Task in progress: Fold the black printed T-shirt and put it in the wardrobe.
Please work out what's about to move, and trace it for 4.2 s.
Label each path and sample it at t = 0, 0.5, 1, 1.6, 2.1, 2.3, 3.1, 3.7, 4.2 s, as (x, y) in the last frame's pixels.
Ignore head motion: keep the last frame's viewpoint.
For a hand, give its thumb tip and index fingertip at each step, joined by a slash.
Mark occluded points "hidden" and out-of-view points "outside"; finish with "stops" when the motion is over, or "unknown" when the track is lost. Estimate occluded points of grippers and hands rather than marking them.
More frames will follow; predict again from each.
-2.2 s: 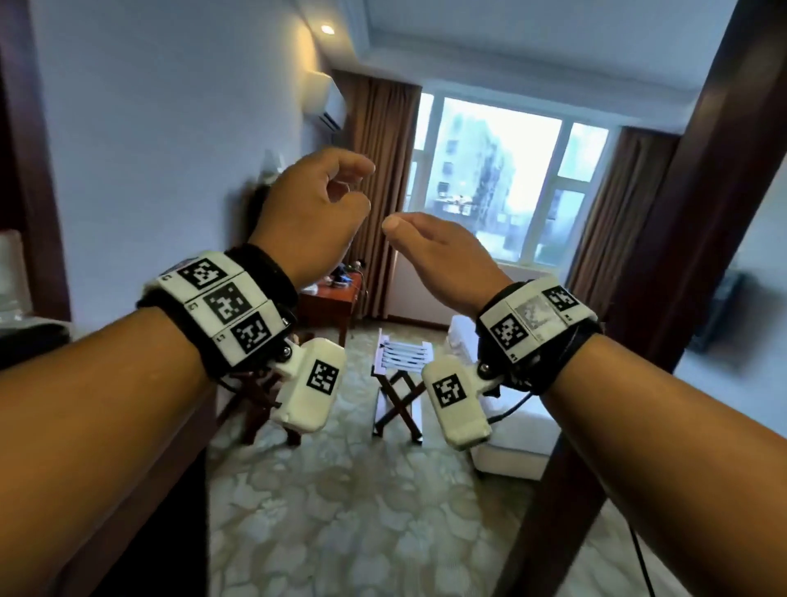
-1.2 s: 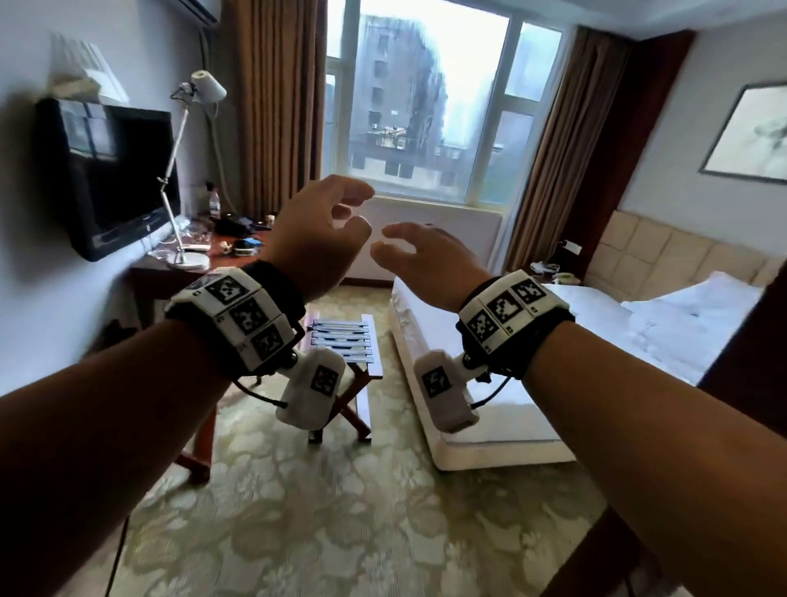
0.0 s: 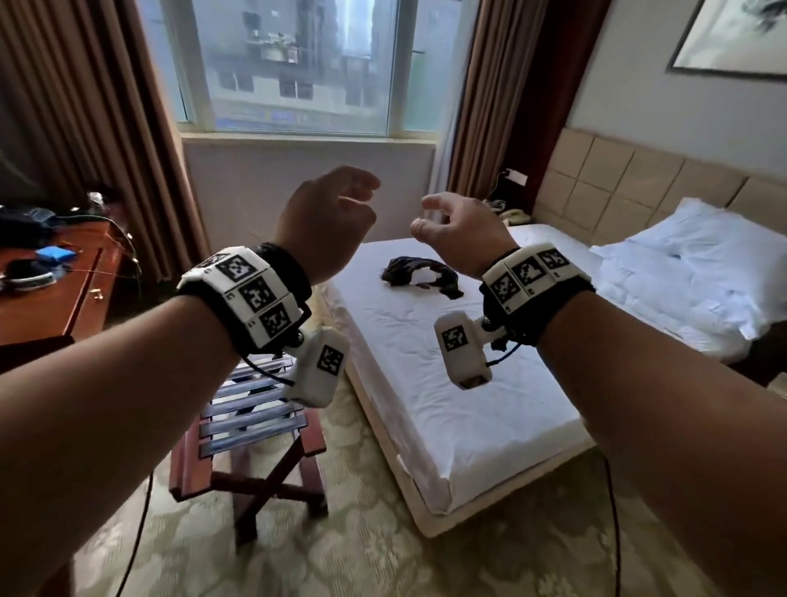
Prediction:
left hand: (366, 208)/(379, 184) (382, 189)/(391, 177) (387, 175)/(393, 167) (405, 164)/(410, 158) (410, 178)/(416, 175) (410, 187)/(417, 184) (407, 245)/(411, 243) (401, 269)/(406, 266) (419, 270)/(425, 263)
right hand: (411, 222)/(421, 200) (397, 209)/(406, 200) (411, 195)/(417, 189) (432, 181)/(436, 178) (425, 196)/(431, 196) (424, 203)/(430, 204) (412, 257)/(416, 257) (417, 264)/(416, 263) (425, 260)/(428, 258)

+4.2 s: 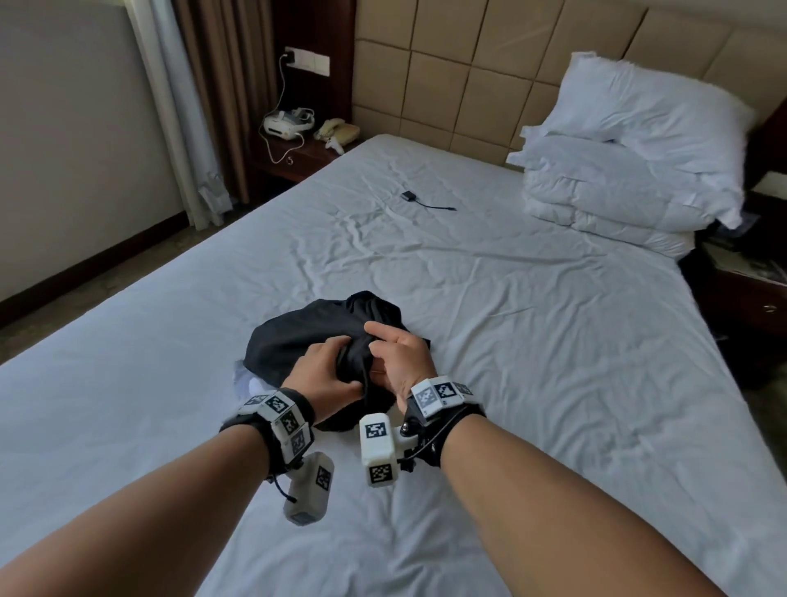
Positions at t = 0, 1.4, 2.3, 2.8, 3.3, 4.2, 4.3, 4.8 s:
black printed T-shirt: (338, 345) (451, 477) (505, 465) (527, 490) (502, 541) (542, 529) (542, 533) (533, 580)
left hand: (362, 387)/(350, 341) (500, 490)/(516, 451) (469, 382)/(446, 377) (403, 402)/(440, 383) (544, 485)/(558, 481) (550, 491)/(558, 499) (563, 489)/(566, 499) outside/(633, 565)
right hand: (368, 350)/(362, 330) (504, 451)/(544, 487) (742, 541)/(698, 509) outside (560, 579)/(566, 486) (685, 514)/(668, 473) (676, 550)/(659, 482) (642, 540)/(636, 562)

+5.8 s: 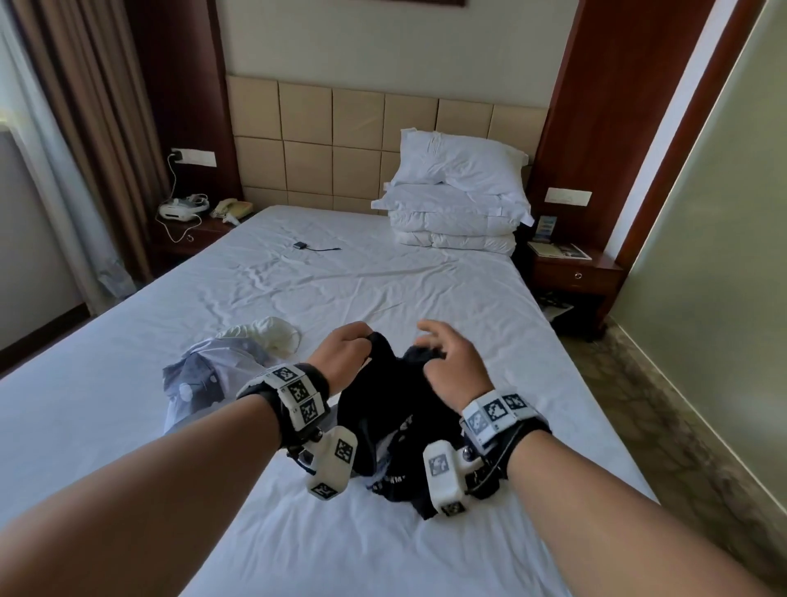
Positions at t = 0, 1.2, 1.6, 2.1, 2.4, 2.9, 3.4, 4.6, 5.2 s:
black printed T-shirt: (396, 412) (388, 402) (394, 391) (394, 390) (396, 385) (398, 383) (396, 371) (404, 392) (406, 405)
left hand: (368, 349)/(374, 351) (357, 336)/(347, 351) (336, 333)/(328, 334) (345, 330)/(352, 334) (365, 344)/(354, 324) (353, 368)/(340, 351) (365, 408)/(363, 398) (376, 452)/(383, 444) (357, 456)/(362, 440)
right hand: (430, 366)/(415, 325) (446, 339)/(454, 346) (451, 326)/(454, 330) (437, 328)/(441, 334) (434, 330)/(445, 333) (433, 353)/(457, 353) (430, 412)/(435, 417) (479, 466)/(477, 481) (466, 482)/(491, 489)

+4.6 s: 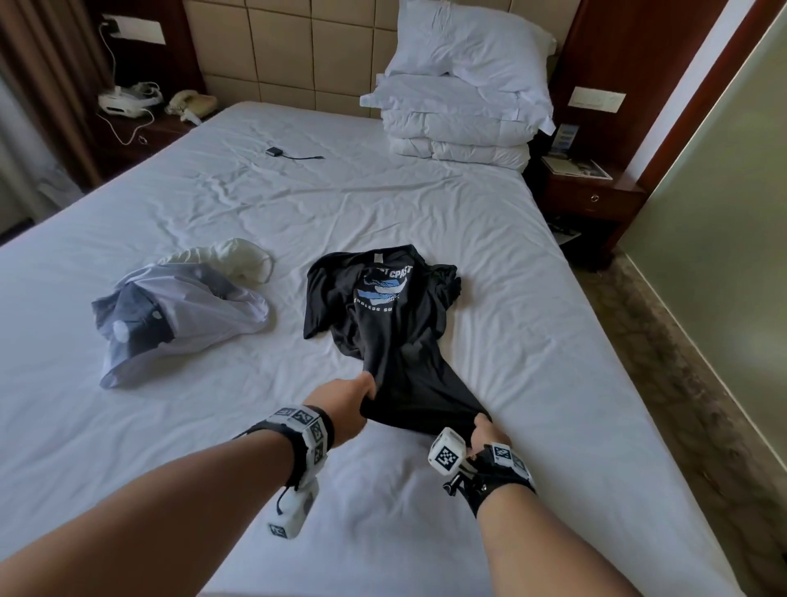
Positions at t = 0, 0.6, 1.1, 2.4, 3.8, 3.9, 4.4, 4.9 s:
black printed T-shirt: (393, 335) (396, 348) (395, 351) (386, 339) (370, 370) (369, 373) (371, 375) (367, 396)
left hand: (358, 406)/(367, 398) (335, 410)/(342, 391) (357, 426)/(358, 386) (306, 382)/(311, 376) (239, 427)/(251, 429) (241, 445)/(255, 444) (226, 429)/(238, 436) (187, 473)/(209, 473)
right hand: (478, 417)/(474, 431) (463, 437)/(489, 442) (421, 456)/(421, 412) (422, 415)/(434, 421) (479, 463)/(462, 447) (471, 471)/(452, 438) (499, 480)/(480, 469) (521, 521)/(517, 531)

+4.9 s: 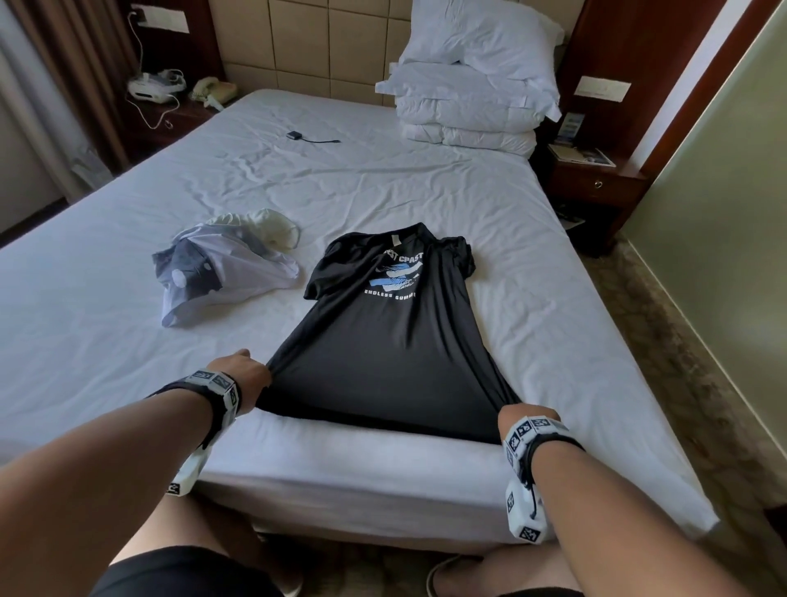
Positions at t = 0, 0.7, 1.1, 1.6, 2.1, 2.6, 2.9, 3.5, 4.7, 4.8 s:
black printed T-shirt: (391, 332) (388, 340) (384, 334) (374, 323) (376, 317) (368, 314) (370, 314) (380, 312) (373, 314) (371, 316)
left hand: (243, 388)/(259, 392) (271, 403)/(278, 399) (315, 331)/(307, 339) (308, 280)/(297, 285) (303, 283)/(305, 284) (276, 261)/(269, 236) (279, 241)/(275, 248) (268, 232)/(267, 252) (254, 235)/(258, 239) (253, 239)/(255, 244)
right hand: (520, 433)/(516, 439) (486, 398)/(480, 405) (393, 366)/(380, 358) (361, 305)/(354, 304) (324, 264)/(326, 248) (324, 247)/(326, 230) (336, 246)/(329, 234) (347, 236)/(349, 221) (305, 264)/(311, 249) (305, 266)/(309, 249)

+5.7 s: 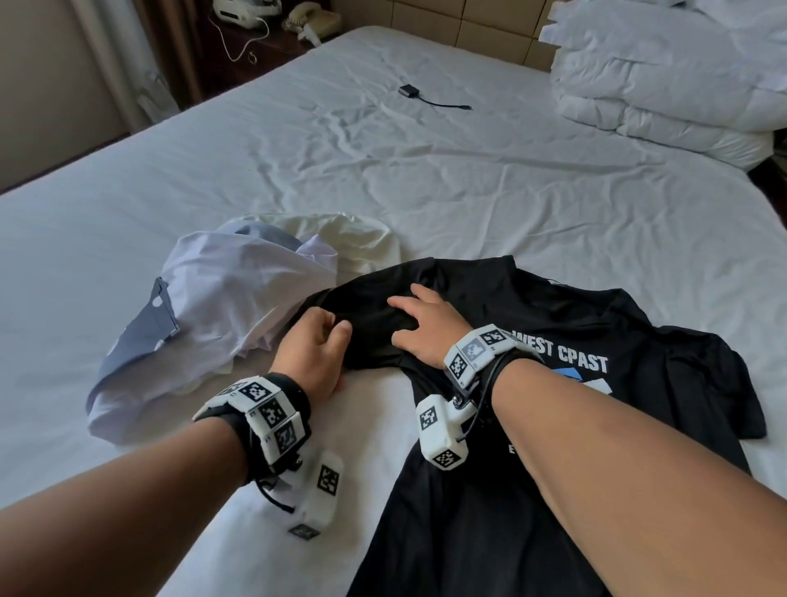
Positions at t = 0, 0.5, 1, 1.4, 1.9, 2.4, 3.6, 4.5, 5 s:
black printed T-shirt: (523, 449) (535, 457) (541, 465) (552, 469) (555, 470) (521, 469) (519, 477) (522, 465) (522, 465)
left hand: (343, 318)/(336, 331) (386, 332)/(383, 317) (382, 334)/(362, 312) (500, 346)/(503, 345) (650, 412)/(643, 398) (662, 410)/(646, 384) (678, 438)/(670, 412) (581, 358)/(568, 327) (535, 335)/(490, 294)
right hand: (396, 335)/(389, 297) (400, 325)/(404, 297) (543, 361)/(546, 326) (611, 404)/(605, 366) (723, 381)/(717, 398) outside/(777, 440) outside (696, 374)/(688, 341) (677, 368)/(685, 342)

